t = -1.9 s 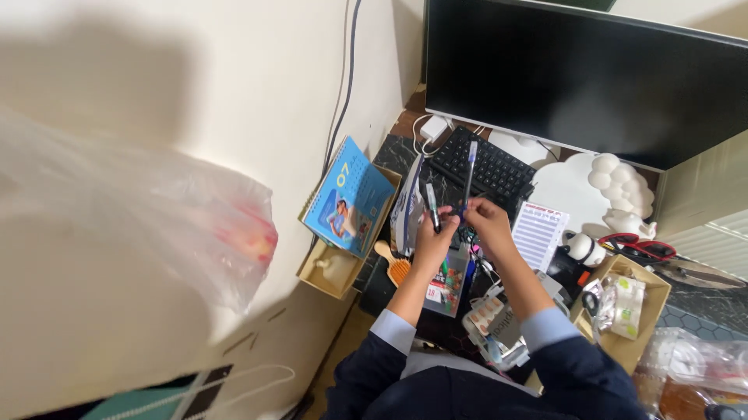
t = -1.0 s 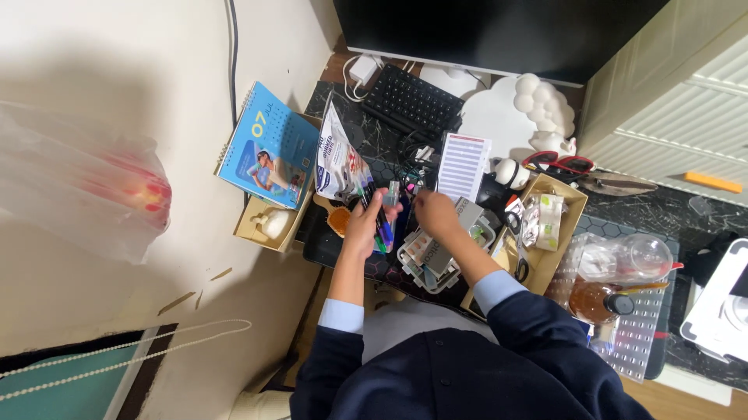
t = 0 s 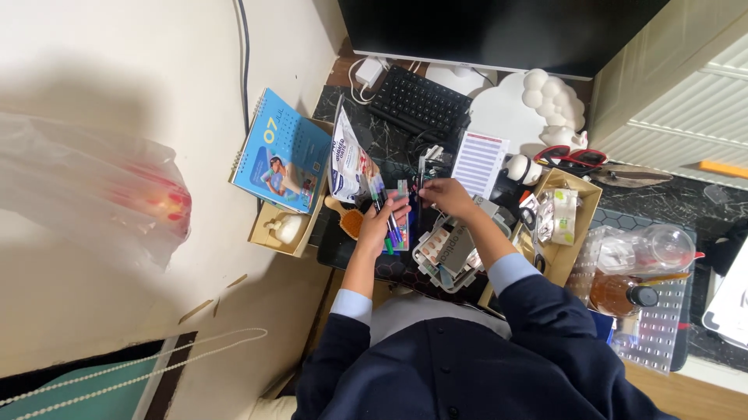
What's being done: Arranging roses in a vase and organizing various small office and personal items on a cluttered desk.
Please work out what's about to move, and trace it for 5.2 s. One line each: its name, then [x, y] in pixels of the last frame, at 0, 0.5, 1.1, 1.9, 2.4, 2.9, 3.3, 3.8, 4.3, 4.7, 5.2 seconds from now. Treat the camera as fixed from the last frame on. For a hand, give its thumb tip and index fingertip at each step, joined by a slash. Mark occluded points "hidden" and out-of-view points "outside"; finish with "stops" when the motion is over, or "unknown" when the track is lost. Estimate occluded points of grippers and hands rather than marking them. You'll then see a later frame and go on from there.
bunch of colored markers: [385, 213] [397, 206] [390, 210] [382, 218] [384, 222] [382, 222] [371, 225] [408, 218] [390, 206] [386, 209] [410, 193]
blue-capped marker: [388, 215] [400, 206] hidden hidden hidden hidden hidden hidden hidden hidden hidden
black marker: [420, 187] [406, 200] hidden hidden hidden [389, 225] hidden hidden hidden hidden hidden
clear plastic marker case: [396, 222] [396, 222] [396, 222] [396, 222] [396, 222] [396, 222] [396, 222] [428, 204] [412, 211] stops
pink binder clip: [417, 183] [417, 183] [417, 183] [405, 170] [397, 159] [405, 147] [425, 177] [450, 186] [446, 196] [443, 204] [439, 214]
left hand: [389, 198]/[396, 193] [403, 194]/[411, 191] [398, 205]/[402, 199] [390, 209]/[394, 203] [390, 215]/[394, 208] [390, 214]/[395, 208] [387, 220]/[386, 219] [413, 235]/[405, 211] [404, 217]/[391, 201] [399, 217]/[381, 197] [428, 197]/[423, 188]
right hand: [420, 193]/[421, 194] [411, 205]/[406, 202] [425, 195]/[421, 186] [406, 173]/[418, 173] [401, 160]/[402, 156] [412, 149]/[404, 149] [433, 175]/[430, 168] [428, 198]/[436, 191] [403, 199]/[409, 194] [431, 206]/[428, 198] [479, 187]/[472, 175]

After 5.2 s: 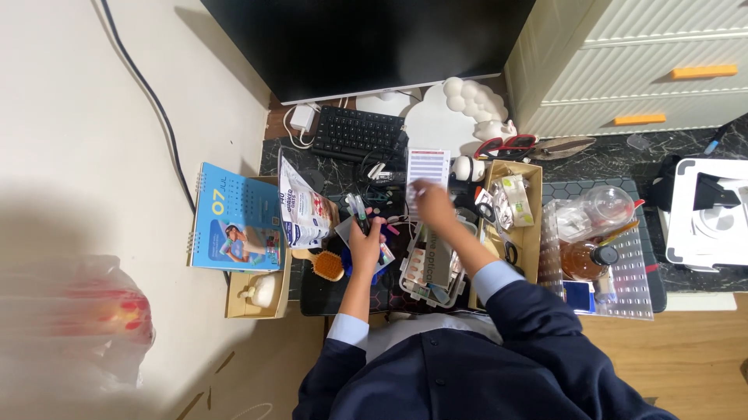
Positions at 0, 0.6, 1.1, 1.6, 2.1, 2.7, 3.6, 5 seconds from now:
bunch of colored markers: [360, 218] [370, 213] [373, 207] [375, 207] [376, 213] [378, 215] [395, 216] [375, 220]
white and purple striped flat case: [428, 177] [394, 195] [392, 197] [380, 193] stops
white and black panda figurine: [469, 169] [469, 169] [469, 169] [454, 164] [465, 149] [460, 151] [467, 163] [467, 163]
left hand: [378, 218]/[371, 210] [389, 213]/[381, 204] [390, 208]/[384, 200] [392, 209]/[385, 201] [391, 211]/[386, 203] [394, 214]/[389, 205] [411, 218]/[408, 207] [391, 226]/[387, 216]
right hand: [421, 196]/[412, 187] [405, 200]/[400, 178] [396, 208]/[390, 189] [434, 168]/[428, 153] [447, 155]/[443, 147] [451, 160]/[447, 144] [449, 198]/[465, 186] [461, 176]/[459, 174]

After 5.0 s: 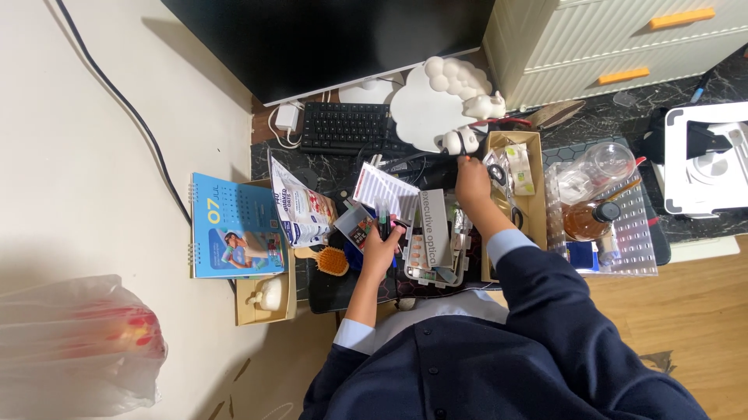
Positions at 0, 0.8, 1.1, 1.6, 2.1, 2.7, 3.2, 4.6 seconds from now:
bunch of colored markers: [385, 224] [386, 223] [393, 210] [384, 202] [406, 212] [450, 215] [443, 217] [390, 218]
blue-capped marker: hidden hidden hidden [393, 204] [412, 207] [455, 215] [443, 220] hidden
orange-capped marker: hidden [454, 144] [423, 165] [417, 195] [416, 194] [461, 207] [451, 207] [394, 218]
pink-capped marker: hidden [463, 160] [433, 199] [441, 209] [441, 204] [472, 209] [459, 208] [400, 218]
left hand: [401, 228]/[396, 218] [405, 219]/[400, 209] [412, 205]/[407, 195] [402, 187]/[396, 177] [417, 199]/[419, 189] [467, 214]/[463, 203] [455, 218]/[457, 207] [388, 248]/[338, 219]
right hand: [464, 168]/[462, 166] [464, 175]/[465, 150] [441, 209]/[442, 194] [446, 221]/[432, 192] [442, 184]/[434, 155] [470, 193]/[470, 163] [462, 191]/[459, 158] [379, 207]/[379, 206]

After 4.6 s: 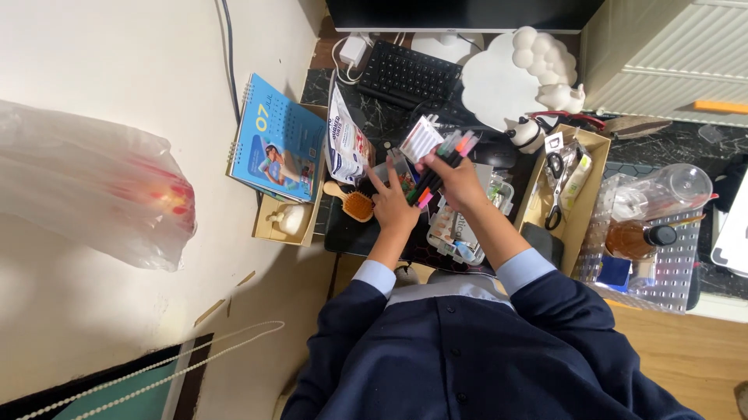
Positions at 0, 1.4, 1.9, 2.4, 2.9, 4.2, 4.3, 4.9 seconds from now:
bunch of colored markers: [439, 169] [507, 157] [517, 187] hidden hidden hidden hidden hidden
orange-capped marker: [443, 170] [515, 151] hidden hidden hidden hidden hidden hidden
pink-capped marker: [449, 173] [522, 159] hidden hidden hidden hidden hidden hidden
clear plastic marker case: [399, 181] [481, 203] [501, 211] [510, 207] [535, 226] outside outside outside
left hand: [425, 200]/[384, 155] [460, 227]/[471, 166] [477, 237]/[484, 169] [482, 230]/[474, 160] [500, 247]/[487, 178] [724, 338]/[724, 247] [733, 321]/[734, 238] outside/[737, 210]
right hand: [432, 155]/[432, 154] [492, 150]/[496, 140] [517, 186]/[530, 150] [525, 198]/[525, 160] [522, 221]/[527, 179] outside outside outside

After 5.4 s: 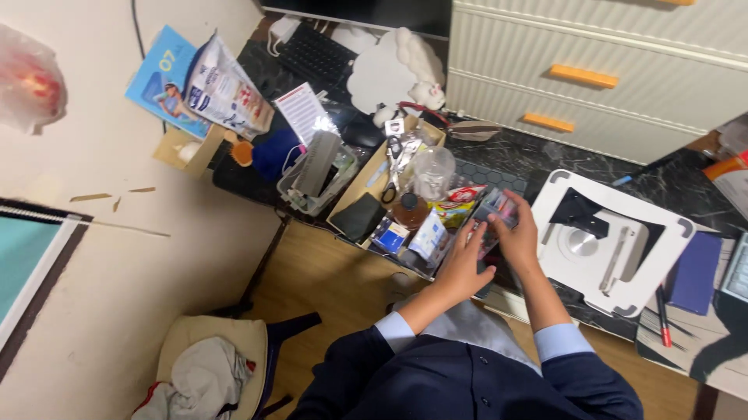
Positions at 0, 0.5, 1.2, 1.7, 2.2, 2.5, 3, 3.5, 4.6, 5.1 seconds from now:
red-framed sunglasses: [424, 113] [424, 113] [424, 113] [424, 113] [424, 113] [424, 113] [424, 113] [424, 113] [424, 113] [426, 136]
brown glasses pouch: [473, 131] [473, 131] [473, 131] [473, 131] [473, 131] [473, 131] [473, 131] [462, 132] [462, 165] [474, 166]
clear plastic case lid: hidden hidden [520, 224] [561, 252] [525, 237] [502, 209] hidden hidden hidden hidden
left hand: [493, 270]/[480, 221] [488, 244]/[488, 203] [512, 261]/[514, 226] [541, 275]/[541, 243] [519, 243]/[511, 214] [509, 209]/[497, 182] [508, 153]/[484, 132] [474, 139]/[447, 135] [466, 154]/[437, 162] [461, 151]/[437, 154]
right hand: [492, 217]/[508, 192] [501, 201]/[526, 174] [525, 229]/[527, 212] [571, 262]/[567, 247] [538, 246]/[533, 232] [511, 218]/[506, 199] [473, 158]/[472, 145] [459, 162]/[459, 143] [462, 161]/[465, 151] [451, 152]/[450, 136]

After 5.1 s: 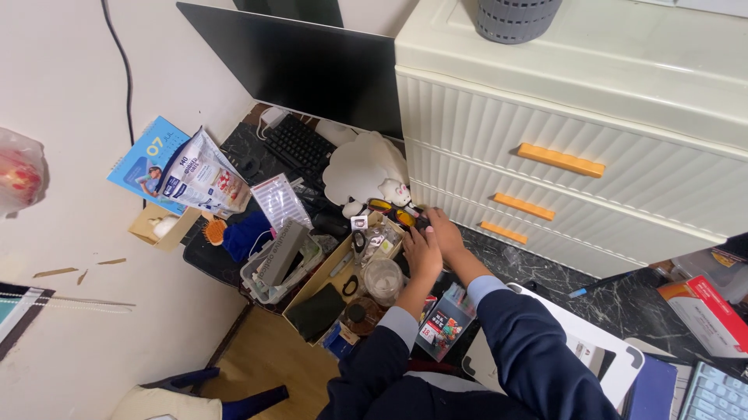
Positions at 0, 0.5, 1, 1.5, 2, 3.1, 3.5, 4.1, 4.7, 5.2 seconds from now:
red-framed sunglasses: [395, 211] [415, 219] [445, 235] [443, 234] [459, 244] [465, 222] stops
brown glasses pouch: [438, 245] [449, 245] [460, 246] stops
red-capped marker: hidden hidden hidden [463, 228] [491, 270] [702, 348] [700, 350] [681, 339] [704, 326] hidden
light-blue-capped marker: [598, 285] [598, 285] [598, 285] [598, 285] [598, 285] [598, 285] [593, 261] [606, 269] [641, 277] [606, 272]
red and white box: [707, 317] [707, 317] [707, 317] [707, 317] [707, 317] [707, 317] [707, 317] [707, 317] [707, 317] [718, 306]
left hand: [432, 229]/[410, 227] [430, 233]/[413, 226] [441, 238]/[419, 233] [443, 245]/[428, 226] [464, 255]/[466, 234] [614, 289]/[607, 284] [577, 275]/[570, 272] [604, 298]/[584, 278] [624, 292]/[619, 285] [595, 296]/[580, 290]
right hand: [423, 227]/[425, 212] [429, 234]/[433, 222] [467, 246]/[470, 238] [462, 245]/[462, 225] [491, 271]/[488, 252] [695, 347]/[701, 335] [695, 352]/[696, 338] [674, 342]/[674, 330] [696, 335]/[698, 325] [743, 343]/outside

